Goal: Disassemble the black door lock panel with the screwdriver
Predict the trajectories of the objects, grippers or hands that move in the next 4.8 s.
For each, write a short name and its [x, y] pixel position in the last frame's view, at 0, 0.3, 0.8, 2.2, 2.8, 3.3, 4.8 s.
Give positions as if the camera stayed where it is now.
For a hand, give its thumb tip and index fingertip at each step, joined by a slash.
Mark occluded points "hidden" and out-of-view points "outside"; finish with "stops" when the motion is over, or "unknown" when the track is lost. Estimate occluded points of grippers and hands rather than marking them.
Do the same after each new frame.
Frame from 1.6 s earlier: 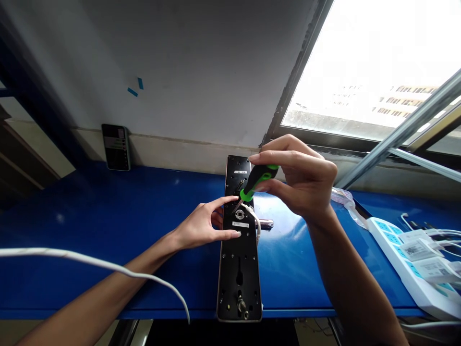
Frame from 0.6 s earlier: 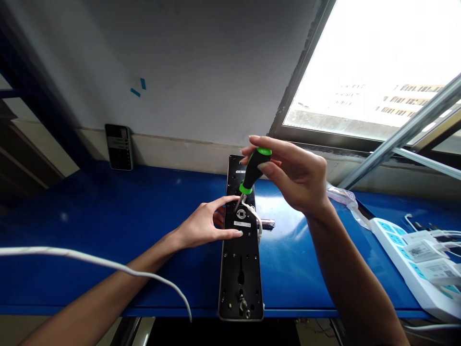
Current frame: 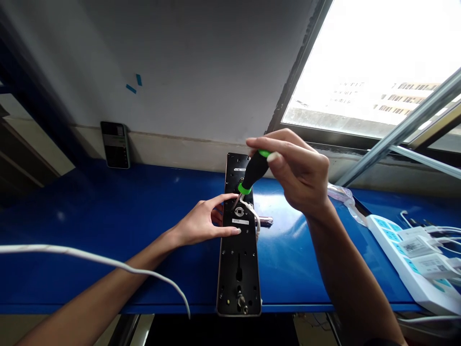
green and black screwdriver: [251, 175] [251, 179] [251, 177] [289, 178] [298, 209] [282, 222] [280, 240]
black door lock panel: [239, 230] [238, 230] [240, 229] [242, 229] [240, 228] [239, 226] [236, 213]
left hand: [241, 232]/[240, 196] [241, 233]/[239, 197] [242, 233]/[241, 196] [241, 230]/[238, 186] [264, 235]/[267, 216] [261, 225]/[264, 221] [220, 204]/[222, 203]
right hand: [262, 166]/[250, 143] [254, 177]/[251, 150] [260, 162]/[248, 138] [268, 178]/[275, 140] [286, 211]/[288, 206] [278, 225]/[276, 221] [254, 199]/[250, 198]

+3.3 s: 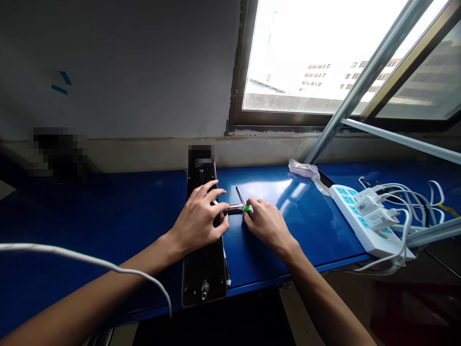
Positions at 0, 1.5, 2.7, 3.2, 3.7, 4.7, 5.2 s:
green and black screwdriver: [249, 209] [247, 226] [247, 226] [247, 226] [247, 226] [246, 212] [266, 159]
black door lock panel: [204, 220] [200, 209] [200, 209] [200, 209] [199, 209] [199, 208] [201, 203]
left hand: [225, 215]/[230, 211] [181, 202]/[185, 201] [177, 201]/[179, 201] [178, 201]/[180, 200] [180, 202]/[182, 201] [196, 225]/[181, 217] [203, 220]/[187, 208]
right hand: [248, 212]/[247, 209] [216, 191]/[213, 191] [217, 191]/[215, 195] [217, 191]/[215, 195] [219, 189]/[216, 192] [243, 212]/[248, 202] [266, 155]/[282, 145]

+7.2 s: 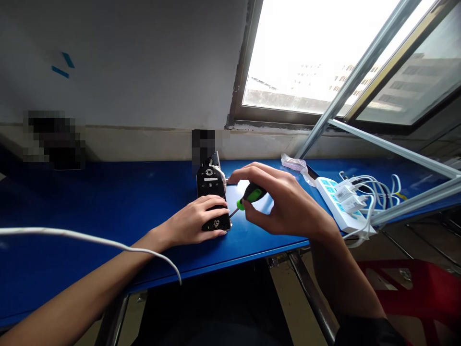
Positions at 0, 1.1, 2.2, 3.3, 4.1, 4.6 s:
green and black screwdriver: [249, 196] [250, 193] [252, 191] [270, 185] [274, 190] [272, 189]
left hand: [225, 231]/[231, 213] [225, 231]/[232, 214] [224, 233]/[232, 214] [227, 210]/[235, 209] [232, 218]/[232, 224] [231, 214]/[231, 219]
right hand: [244, 202]/[230, 185] [248, 201]/[230, 174] [242, 199]/[231, 182] [265, 193]/[253, 167] [263, 195]/[252, 172] [262, 195]/[251, 171]

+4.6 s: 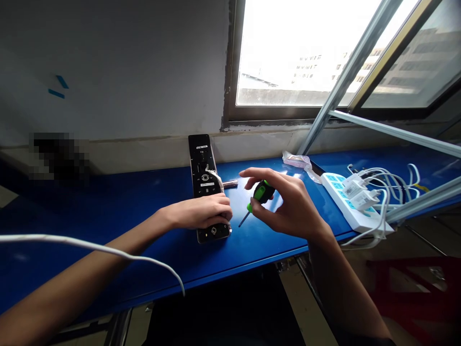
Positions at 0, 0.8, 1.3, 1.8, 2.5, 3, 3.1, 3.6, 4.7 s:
green and black screwdriver: [257, 198] [246, 201] [245, 199] [270, 189] [289, 189] [247, 187] [228, 193] [193, 209] [193, 223]
small black screw: hidden [227, 225] [226, 224] [240, 205] [252, 203] [252, 203] [252, 203] [252, 203] hidden
left hand: [229, 222]/[229, 227] [223, 225]/[227, 228] [222, 226]/[227, 228] [236, 207]/[236, 212] [247, 204]/[252, 204] [193, 217]/[205, 213] [188, 223]/[201, 218] [191, 240]/[201, 231] [202, 243]/[208, 219]
right hand: [255, 201]/[241, 177] [243, 204]/[232, 181] [245, 200]/[232, 179] [267, 191]/[255, 168] [285, 189]/[279, 167] [244, 194]/[253, 159] [226, 202]/[226, 169] [195, 216]/[179, 189] [194, 224]/[171, 215]

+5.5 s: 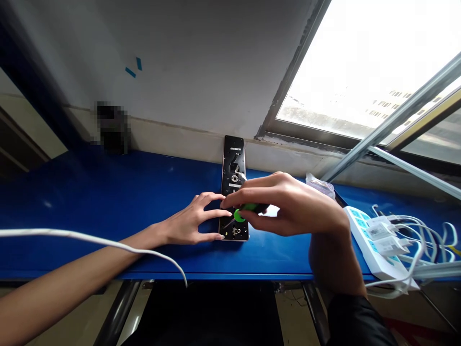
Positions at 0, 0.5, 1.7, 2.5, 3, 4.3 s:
green and black screwdriver: [246, 210] [245, 208] [245, 207] [245, 203] [246, 205] [270, 183]
left hand: [220, 238]/[231, 215] [220, 237]/[232, 215] [219, 235]/[232, 217] [219, 236]/[232, 216] [220, 235]/[232, 216] [221, 219]/[222, 218]
right hand: [245, 219]/[226, 211] [241, 216]/[223, 198] [241, 210]/[225, 198] [241, 210]/[227, 198] [245, 212]/[228, 200] [275, 187]/[263, 170]

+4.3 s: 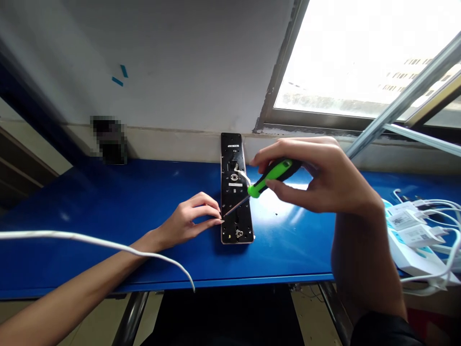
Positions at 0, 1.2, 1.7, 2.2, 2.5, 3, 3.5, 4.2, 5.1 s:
green and black screwdriver: [265, 181] [306, 173] [304, 175] stops
small black screw: [222, 219] hidden hidden hidden hidden hidden [281, 217] hidden [280, 215]
left hand: [221, 223]/[222, 221] [271, 208]/[278, 215] [270, 209]/[275, 213] [271, 212]/[278, 216] [273, 213]/[278, 219] [274, 212]/[278, 217] [275, 216]/[277, 213] stops
right hand: [271, 185]/[255, 167] [309, 156]/[306, 154] [305, 157]/[303, 155] stops

